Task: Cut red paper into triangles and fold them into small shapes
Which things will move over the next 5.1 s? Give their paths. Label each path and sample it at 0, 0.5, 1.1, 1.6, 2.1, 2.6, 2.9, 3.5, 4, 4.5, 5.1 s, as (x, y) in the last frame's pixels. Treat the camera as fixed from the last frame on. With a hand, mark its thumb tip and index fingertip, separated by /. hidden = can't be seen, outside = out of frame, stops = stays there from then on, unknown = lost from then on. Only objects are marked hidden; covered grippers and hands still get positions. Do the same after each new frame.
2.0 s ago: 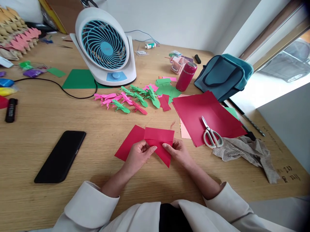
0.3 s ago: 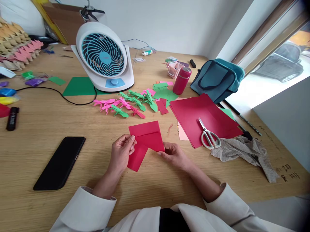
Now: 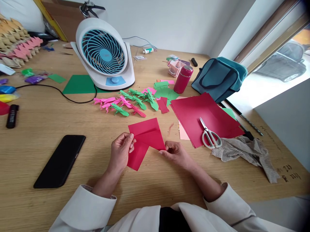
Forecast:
folded red paper triangle: (149, 135) (148, 132) (165, 126) (164, 127) (158, 130) (156, 130) (161, 135) (159, 137) (160, 135) (168, 138) (156, 134)
left hand: (135, 135)/(132, 141) (133, 134)/(131, 140) (132, 135)/(134, 134) (138, 140)/(136, 133) (154, 136)/(158, 137) (154, 130)/(151, 133) (155, 133)/(152, 140) (148, 130)/(150, 133) (155, 135)/(152, 136) (161, 141)/(162, 134) (150, 132)/(148, 124)
right hand: (159, 151)/(169, 155) (164, 145)/(172, 151) (174, 135)/(182, 144) (172, 137)/(183, 146) (167, 141)/(172, 151) (160, 149)/(165, 154) (159, 150)/(163, 155) (158, 154)/(162, 157) (158, 153)/(164, 156) (160, 148)/(160, 146) (156, 158)/(162, 162)

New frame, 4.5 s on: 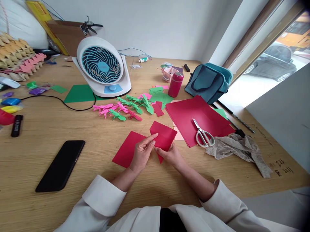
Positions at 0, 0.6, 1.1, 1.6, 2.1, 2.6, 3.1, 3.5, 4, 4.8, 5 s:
folded red paper triangle: (162, 139) (151, 135) (144, 136) (145, 138) (145, 136) (141, 133) (144, 133) (145, 134) stops
white-handled scissors: (201, 134) (201, 134) (200, 133) (201, 133) (175, 134) (172, 149) (167, 152) stops
left hand: (156, 142)/(157, 135) (144, 134)/(143, 127) (140, 133)/(140, 127) (142, 134)/(143, 129) (142, 134)/(141, 125) (141, 132)/(137, 118) (144, 137)/(141, 120) (144, 137)/(142, 120) stops
right hand: (154, 148)/(155, 147) (152, 158)/(157, 162) (201, 136)/(202, 135) (203, 136)/(207, 136) (172, 140)/(171, 141) (170, 151)/(170, 158) (165, 159)/(169, 163) stops

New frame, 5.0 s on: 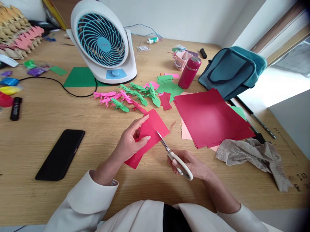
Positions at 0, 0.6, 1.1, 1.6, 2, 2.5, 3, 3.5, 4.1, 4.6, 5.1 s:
folded red paper triangle: (150, 133) (150, 134) (150, 133) (149, 134) (149, 134) (149, 133) (148, 133) (149, 133) (150, 136) (152, 138) (153, 140)
left hand: (151, 136)/(149, 116) (151, 138)/(154, 122) (152, 138)/(154, 127) (151, 138)/(153, 125) (152, 138)/(154, 126) (151, 138)/(153, 124) (151, 138)/(150, 120) (151, 138)/(150, 119) (153, 141)/(152, 121) (155, 142)/(154, 123) (154, 137)/(152, 128)

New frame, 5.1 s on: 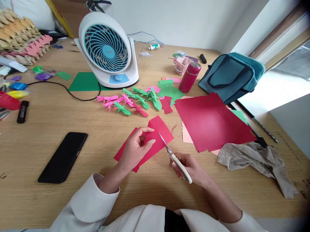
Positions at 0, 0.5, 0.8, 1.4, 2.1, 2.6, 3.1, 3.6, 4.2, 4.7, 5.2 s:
folded red paper triangle: (154, 143) (155, 144) (156, 147) (157, 148) (159, 153) (159, 153) (161, 156) (160, 156) (161, 159) stops
left hand: (155, 140)/(153, 131) (153, 139)/(152, 134) (155, 141)/(155, 136) (156, 142)/(156, 137) (158, 145)/(159, 140) (158, 145)/(159, 141) (161, 148)/(163, 143) (160, 148)/(163, 143) (161, 149)/(163, 145) stops

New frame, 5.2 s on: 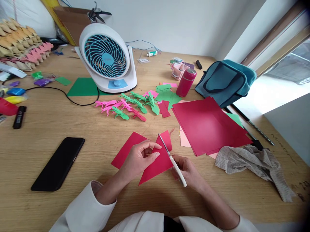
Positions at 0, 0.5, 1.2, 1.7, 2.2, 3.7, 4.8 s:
folded red paper triangle: (158, 164) (154, 155) (104, 141) (88, 152) (102, 144) stops
small red paper sheet: (127, 150) (127, 150) (127, 150) (127, 150) (127, 150) (134, 156) (143, 158)
white-handled scissors: (172, 159) (179, 151) (207, 135) (210, 140) stops
narrow red paper strip: (166, 140) (166, 140) (166, 140) (166, 154) (167, 147) (164, 108) (164, 108)
left hand: (159, 153)/(161, 150) (155, 147)/(156, 142) (97, 142)/(104, 138) (109, 143)/(115, 139) (126, 151)/(131, 149) (129, 154)/(133, 152) (141, 145)/(140, 138)
right hand: (168, 168)/(173, 172) (174, 156)/(179, 160) (209, 140)/(212, 138) (168, 159)/(167, 150) (175, 155)/(171, 149) (150, 134)/(148, 128) (158, 153)/(156, 139)

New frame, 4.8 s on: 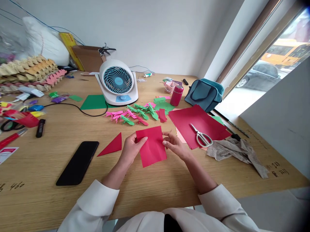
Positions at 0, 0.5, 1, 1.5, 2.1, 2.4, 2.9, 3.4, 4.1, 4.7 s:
small red paper sheet: (152, 146) (156, 144) (154, 144) (155, 146) (154, 146) (154, 148) (155, 152) (157, 149) (158, 145) (155, 142)
left hand: (149, 137)/(147, 135) (148, 140)/(144, 134) (146, 141)/(148, 138) (147, 142)/(149, 138) (147, 144)/(149, 141) (147, 144)/(148, 143) (148, 150)/(151, 151) (150, 150)/(155, 152) (152, 148)/(151, 151) (155, 148)/(155, 150)
right hand: (162, 142)/(159, 135) (164, 147)/(164, 134) (169, 142)/(164, 141) (167, 150)/(161, 145) (166, 150)/(163, 147) (164, 151)/(163, 150) (162, 153)/(163, 153) (162, 155)/(164, 154) (162, 151)/(162, 150) (160, 152)/(160, 150)

